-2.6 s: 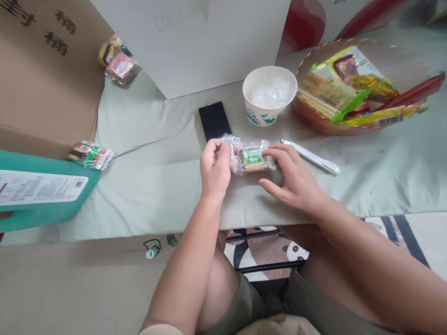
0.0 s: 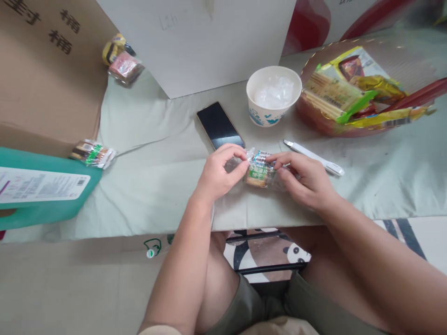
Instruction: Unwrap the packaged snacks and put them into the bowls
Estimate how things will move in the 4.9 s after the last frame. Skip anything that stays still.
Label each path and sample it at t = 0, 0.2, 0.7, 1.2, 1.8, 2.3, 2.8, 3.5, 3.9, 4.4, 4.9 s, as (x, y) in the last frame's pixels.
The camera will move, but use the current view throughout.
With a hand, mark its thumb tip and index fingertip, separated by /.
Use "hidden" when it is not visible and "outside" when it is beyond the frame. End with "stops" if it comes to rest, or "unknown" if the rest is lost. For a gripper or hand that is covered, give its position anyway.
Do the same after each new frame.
green and blue labelled cracker packets: (260, 169) (260, 170) (260, 166) (257, 169) (263, 172) (263, 168) (263, 168) (270, 169) (267, 171) (276, 162) (290, 161)
clear plastic wrap sheet: (263, 168) (263, 169) (262, 166) (260, 170) (259, 174) (260, 174) (252, 168) (264, 172) (274, 167) (267, 165) (268, 164)
left hand: (247, 164)/(248, 163) (251, 169)/(255, 154) (246, 160)/(242, 165) (238, 162)/(231, 188) (251, 175)/(241, 167) (233, 176)/(229, 183) (245, 166)/(239, 161) (246, 183)/(245, 136) (249, 175)/(247, 136) (229, 153)/(232, 127) (197, 151)/(214, 128)
right hand: (278, 169)/(275, 174) (279, 171)/(276, 176) (281, 167)/(278, 170) (281, 181)/(282, 190) (270, 179)/(288, 192) (271, 199)/(283, 199) (265, 177)/(263, 180) (278, 172)/(278, 170) (260, 186)/(256, 187) (262, 183)/(259, 147) (275, 175)/(277, 134)

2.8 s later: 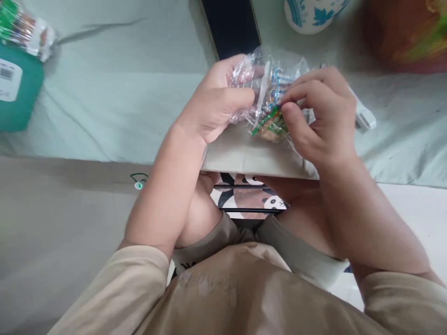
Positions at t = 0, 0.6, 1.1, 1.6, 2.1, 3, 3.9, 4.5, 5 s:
green and blue labelled cracker packets: (275, 104) (284, 105) (280, 109) (295, 98) (319, 93) outside outside stops
clear plastic wrap sheet: (265, 93) (281, 100) (301, 91) (291, 86) (295, 81) (261, 59) (285, 80) (293, 102) (253, 71)
left hand: (253, 92)/(248, 82) (251, 115)/(272, 23) (260, 100)/(274, 25) (242, 39)/outside (185, 36)/outside (164, 2)/outside (213, 42)/outside (188, 21)/outside (165, 34)/outside
right hand: (282, 105)/(276, 112) (303, 99)/(304, 96) (271, 120)/(264, 121) (271, 120)/(290, 48) (304, 95)/(329, 25) unknown

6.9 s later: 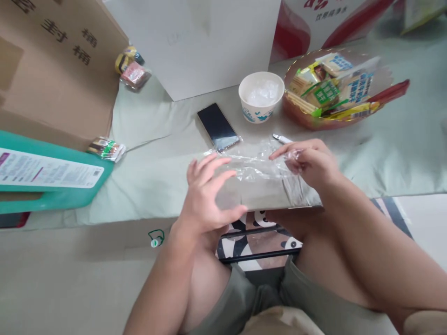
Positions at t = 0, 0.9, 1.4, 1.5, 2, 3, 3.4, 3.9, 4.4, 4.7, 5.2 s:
clear plastic wrap sheet: (255, 166) (262, 172) (268, 175) (267, 178) (268, 174) (260, 168) (263, 156) (254, 158) (241, 165) (240, 180) (251, 215)
left hand: (242, 201)/(233, 176) (226, 161)/(218, 168) (240, 168)/(232, 171) (245, 179)/(238, 181) (253, 193)/(246, 191) (233, 189)/(235, 190) (219, 150)/(220, 155) (211, 147)/(211, 152) (202, 150)/(198, 149) (190, 149)/(192, 150) (191, 148)/(190, 148)
right hand: (291, 160)/(297, 170) (321, 156)/(322, 139) (304, 158)/(307, 159) (301, 163)/(304, 165) (296, 160)/(300, 162) (290, 163)/(291, 166) (297, 140)/(300, 141) (297, 148)/(301, 133) (251, 197)/(242, 174) (260, 204)/(249, 190) (257, 200)/(268, 200)

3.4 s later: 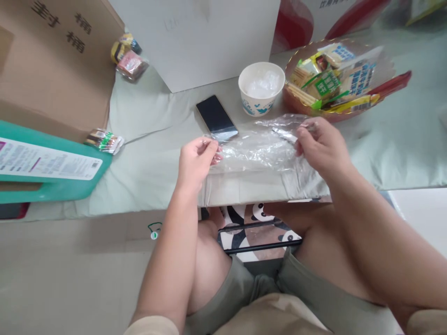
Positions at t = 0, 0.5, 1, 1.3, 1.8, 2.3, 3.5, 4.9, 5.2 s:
clear plastic wrap sheet: (260, 149) (251, 152) (239, 159) (237, 174) (247, 205) (269, 173) (252, 168) (250, 152) (252, 154)
left hand: (216, 143)/(217, 148) (209, 140)/(209, 146) (199, 144)/(196, 142) (187, 142)/(189, 144) (188, 141)/(187, 141) (259, 173)/(259, 154) (235, 154)/(229, 147) (237, 137)/(231, 131) (238, 140)/(238, 139)
right hand: (294, 133)/(297, 135) (294, 142)/(298, 127) (248, 191)/(239, 168) (257, 197)/(246, 184) (253, 191)/(264, 191) (270, 144)/(277, 148) (272, 147)/(281, 140) (259, 151)/(262, 148) (264, 143)/(265, 138)

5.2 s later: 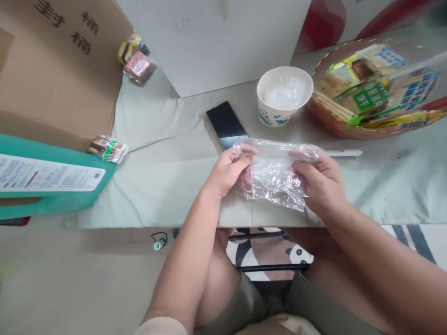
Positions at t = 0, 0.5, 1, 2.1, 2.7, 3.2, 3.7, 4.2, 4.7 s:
clear plastic wrap sheet: (274, 174) (282, 172) (266, 161) (277, 176) (279, 171) (288, 166) (292, 150) hidden hidden
left hand: (258, 158)/(256, 155) (250, 140)/(256, 162) (252, 153)/(240, 139) (279, 164)/(275, 158) (281, 170)/(269, 164) (277, 161)/(267, 151) (270, 149)/(262, 145) (246, 154)/(245, 152) (219, 151)/(217, 151)
right hand: (289, 163)/(291, 157) (313, 155)/(308, 165) (284, 171)/(290, 163) (284, 171)/(280, 166) (281, 175)/(289, 159) (296, 171)/(305, 170) (302, 156)/(313, 163) (285, 100)/(278, 103) (263, 90)/(266, 76)

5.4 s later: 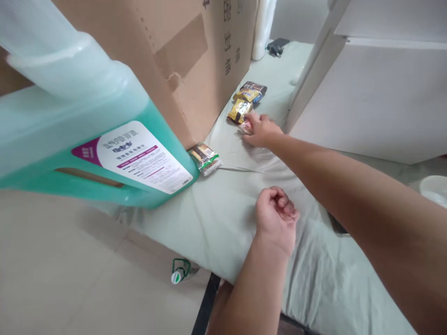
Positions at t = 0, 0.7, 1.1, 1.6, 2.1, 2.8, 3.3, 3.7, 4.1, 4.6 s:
white utility knife: outside outside outside (418, 258) outside (399, 276) (412, 266) (415, 262) (402, 253) (393, 255)
pink snack in plastic wrap: (247, 127) outside outside outside outside (441, 263) (446, 248) (445, 253) (442, 255) outside
left hand: (280, 193)/(278, 197) (413, 239)/(400, 247) outside/(426, 237) outside outside outside/(406, 224) outside/(410, 212) outside/(424, 222) outside/(422, 224) outside/(424, 227)
right hand: (244, 138)/(247, 118) outside outside outside outside (432, 292)/(421, 262) outside/(446, 281) outside outside outside

